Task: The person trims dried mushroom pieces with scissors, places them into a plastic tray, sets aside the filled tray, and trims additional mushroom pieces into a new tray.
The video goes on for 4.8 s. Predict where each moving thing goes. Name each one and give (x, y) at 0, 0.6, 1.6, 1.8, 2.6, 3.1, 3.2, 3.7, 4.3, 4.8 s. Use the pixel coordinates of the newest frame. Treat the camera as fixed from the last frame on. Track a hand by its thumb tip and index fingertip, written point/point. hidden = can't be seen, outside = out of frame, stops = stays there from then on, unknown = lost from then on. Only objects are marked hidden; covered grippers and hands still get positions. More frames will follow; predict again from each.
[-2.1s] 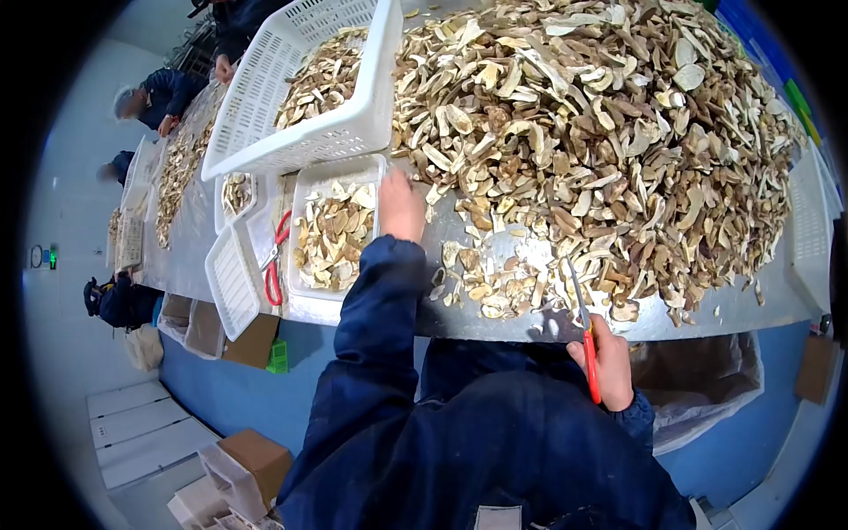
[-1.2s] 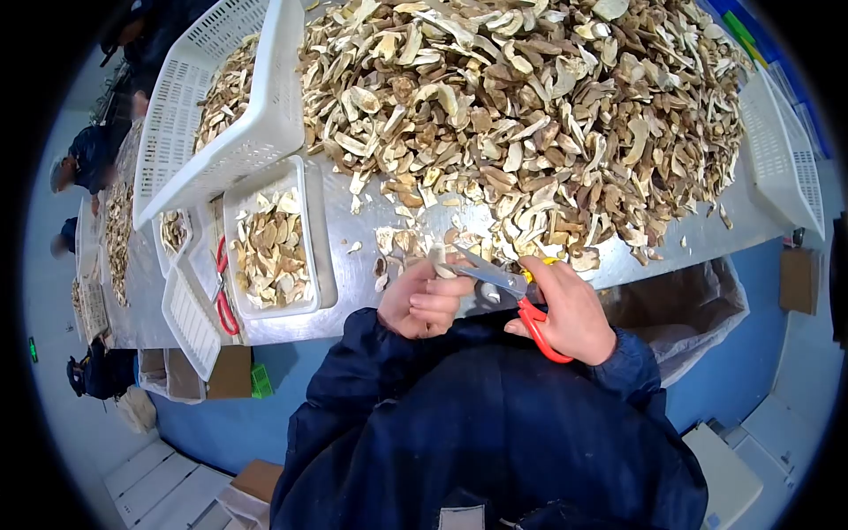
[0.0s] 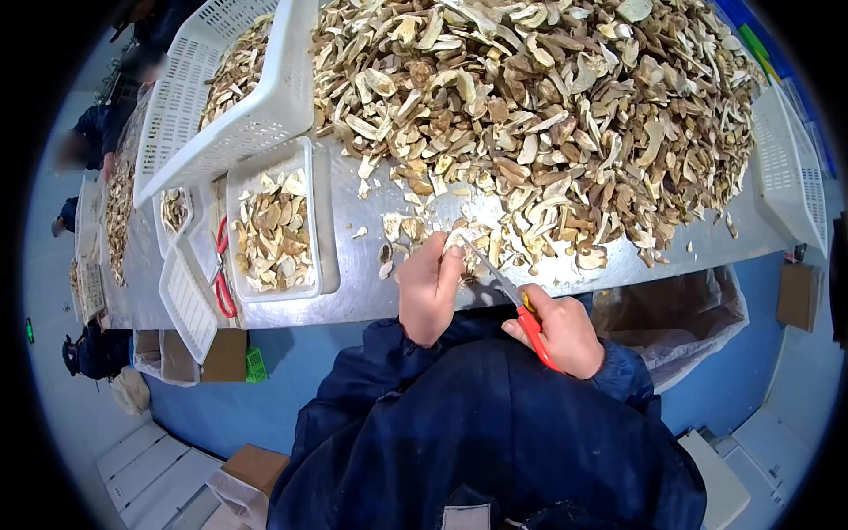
red and yellow handled scissors: (519, 302) (517, 304) (542, 291) (545, 287) (539, 286) (526, 289) (524, 290) (518, 297) (517, 299) (525, 294)
brown dried mushroom slice: hidden hidden (411, 189) (388, 190) (401, 218) (434, 230) (448, 245) (456, 262) (360, 226) hidden
left hand: (455, 249)/(452, 256) (431, 248)/(432, 220) (417, 194)/(409, 181) (367, 185)/(383, 177) (398, 214)/(403, 181) (429, 234)/(458, 222) (433, 244)/(464, 236) (458, 256)/(462, 262) (364, 198)/(371, 202) (384, 213)/(380, 213)
right hand: (500, 329)/(525, 307) (503, 325)/(521, 301) (523, 314)/(544, 284) (525, 312)/(545, 282) (519, 310)/(540, 284) (508, 323)/(526, 271) (509, 328)/(526, 271) (502, 328)/(522, 284) (502, 325)/(522, 301) (509, 320)/(528, 293)

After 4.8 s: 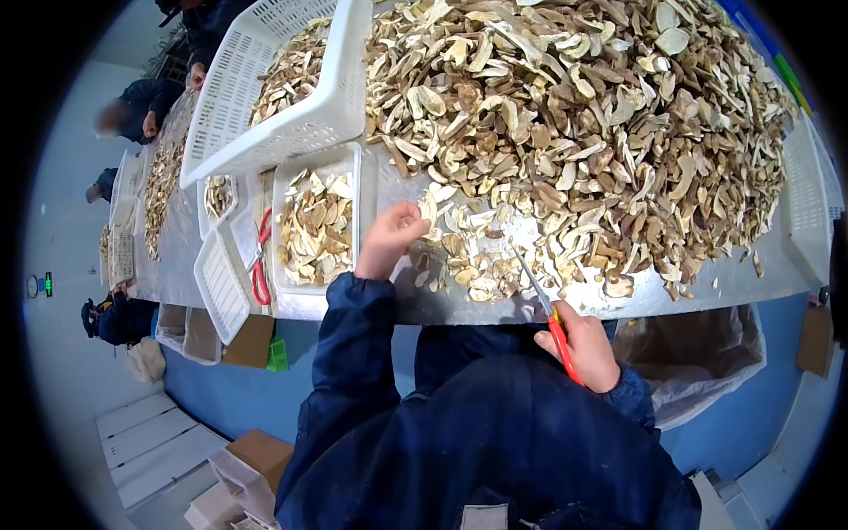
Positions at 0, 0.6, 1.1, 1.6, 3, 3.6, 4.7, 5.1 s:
red and yellow handled scissors: (551, 315) (540, 319) (542, 318) (560, 314) (567, 315) (570, 311) stops
pale dried mushroom slice: (428, 212) (485, 284) (419, 260) hidden hidden hidden hidden hidden
small dried mushroom slice: hidden hidden hidden hidden (464, 202) (436, 212) (424, 198) (422, 190)
left hand: (426, 224)/(422, 224) (482, 290)/(484, 283) (411, 260)/(435, 246) (438, 203)/(425, 197) (464, 209)/(465, 195) (455, 219)/(459, 218) (448, 200)/(440, 198) (442, 191)/(440, 204)
right hand: (533, 338)/(554, 315) (525, 351)/(541, 299) (523, 344)/(547, 320) (540, 337)/(561, 311) (546, 333)/(566, 304) (550, 330)/(571, 304) (554, 331)/(574, 301) (557, 332)/(579, 303)

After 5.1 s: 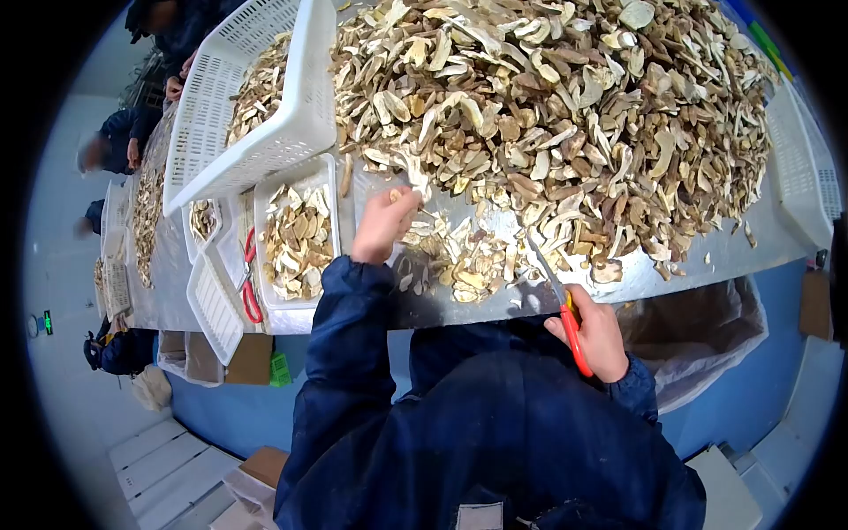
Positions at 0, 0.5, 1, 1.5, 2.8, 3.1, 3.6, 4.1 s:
red and yellow handled scissors: (563, 302) (548, 304) (535, 313) (531, 314) (548, 307) (536, 307) (513, 309) (533, 305)
small dried mushroom slice: (396, 195) (432, 241) (474, 258) (467, 269) hidden hidden hidden hidden
small pale mushroom piece: hidden hidden hidden hidden (409, 193) (428, 220) (446, 247) hidden
left hand: (416, 193)/(416, 207) (453, 237)/(466, 250) (481, 265)/(483, 269) (475, 270)/(479, 261) (421, 194)/(426, 200) (437, 216)/(453, 211) (447, 247)/(459, 232) (380, 201)/(377, 186)
right hand: (544, 324)/(565, 293) (528, 326)/(550, 293) (518, 339)/(539, 301) (514, 344)/(530, 295) (528, 330)/(548, 297) (518, 334)/(536, 294) (498, 338)/(511, 313) (516, 330)/(529, 306)

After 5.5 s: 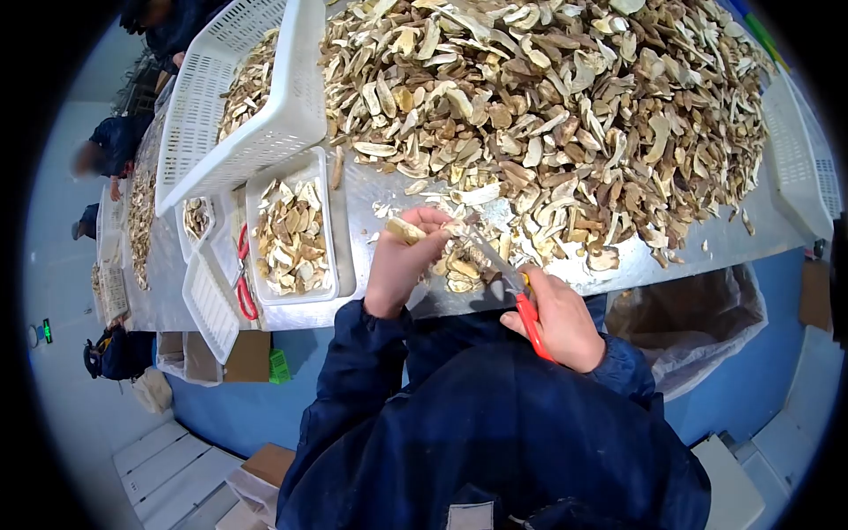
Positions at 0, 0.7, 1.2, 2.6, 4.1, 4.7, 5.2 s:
red and yellow handled scissors: (519, 289) (504, 302) (508, 300) (504, 306) (540, 288) (519, 292) (504, 304)
long cream mushroom slice: (407, 231) (400, 252) (404, 259) (406, 267) hidden hidden hidden
white dried mushroom slice: hidden hidden hidden hidden hidden (412, 205) (451, 264)
left hand: (449, 233)/(447, 225) (438, 253)/(434, 247) (449, 254)/(445, 248) (441, 267)/(441, 261) (311, 203)/(298, 203) (423, 228)/(431, 225) (452, 271)/(455, 276)
right hand: (506, 320)/(525, 273) (488, 320)/(518, 295) (491, 330)/(511, 281) (491, 341)/(512, 301) (521, 313)/(540, 283) (500, 324)/(517, 269) (489, 332)/(508, 288)

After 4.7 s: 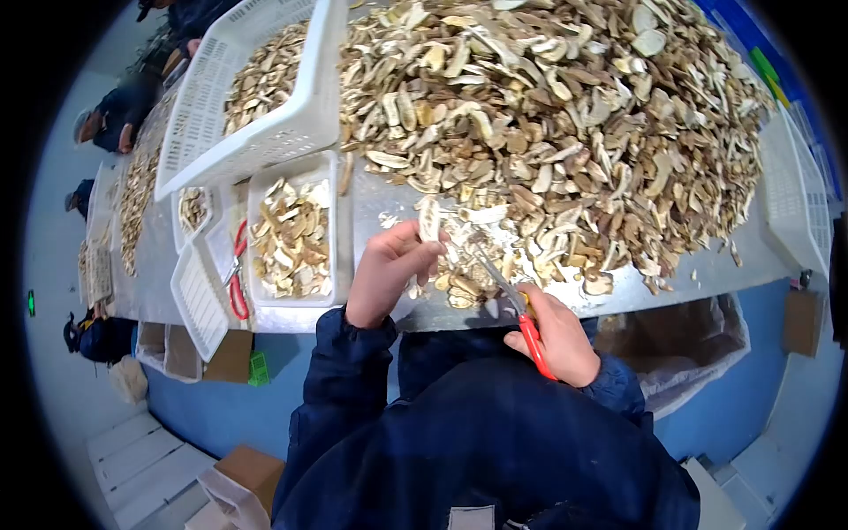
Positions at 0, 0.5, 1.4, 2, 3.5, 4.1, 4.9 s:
red and yellow handled scissors: (522, 311) (506, 322) (563, 311) (541, 308) (552, 306) (555, 307) (529, 310)
white dried mushroom slice: (429, 220) (460, 280) hidden hidden hidden hidden hidden
long thin mushroom slice: hidden hidden hidden hidden (406, 220) (452, 193) (438, 284)
left hand: (439, 243)/(445, 241) (461, 287)/(462, 292) (489, 225)/(489, 202) (458, 233)/(453, 213) (412, 200)/(418, 187) (469, 197)/(457, 185) (457, 258)/(453, 255)
right hand: (503, 340)/(522, 289) (491, 348)/(511, 307) (539, 330)/(561, 304) (522, 335)/(538, 299) (534, 321)/(549, 319) (536, 325)/(549, 314) (509, 335)/(526, 305)

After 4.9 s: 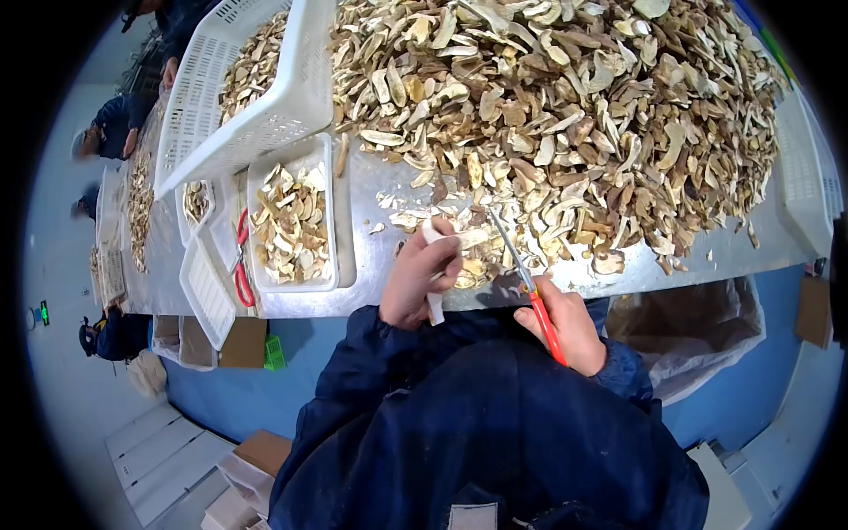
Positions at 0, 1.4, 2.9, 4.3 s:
red and yellow handled scissors: (533, 291) (560, 288) (522, 295) (533, 293)
left hand: (452, 237)/(448, 234) (418, 179)/(406, 172) (456, 238)/(455, 227) (449, 237)/(448, 226)
right hand: (511, 319)/(530, 286) (537, 310)/(556, 284) (502, 317)/(533, 296) (514, 307)/(542, 293)

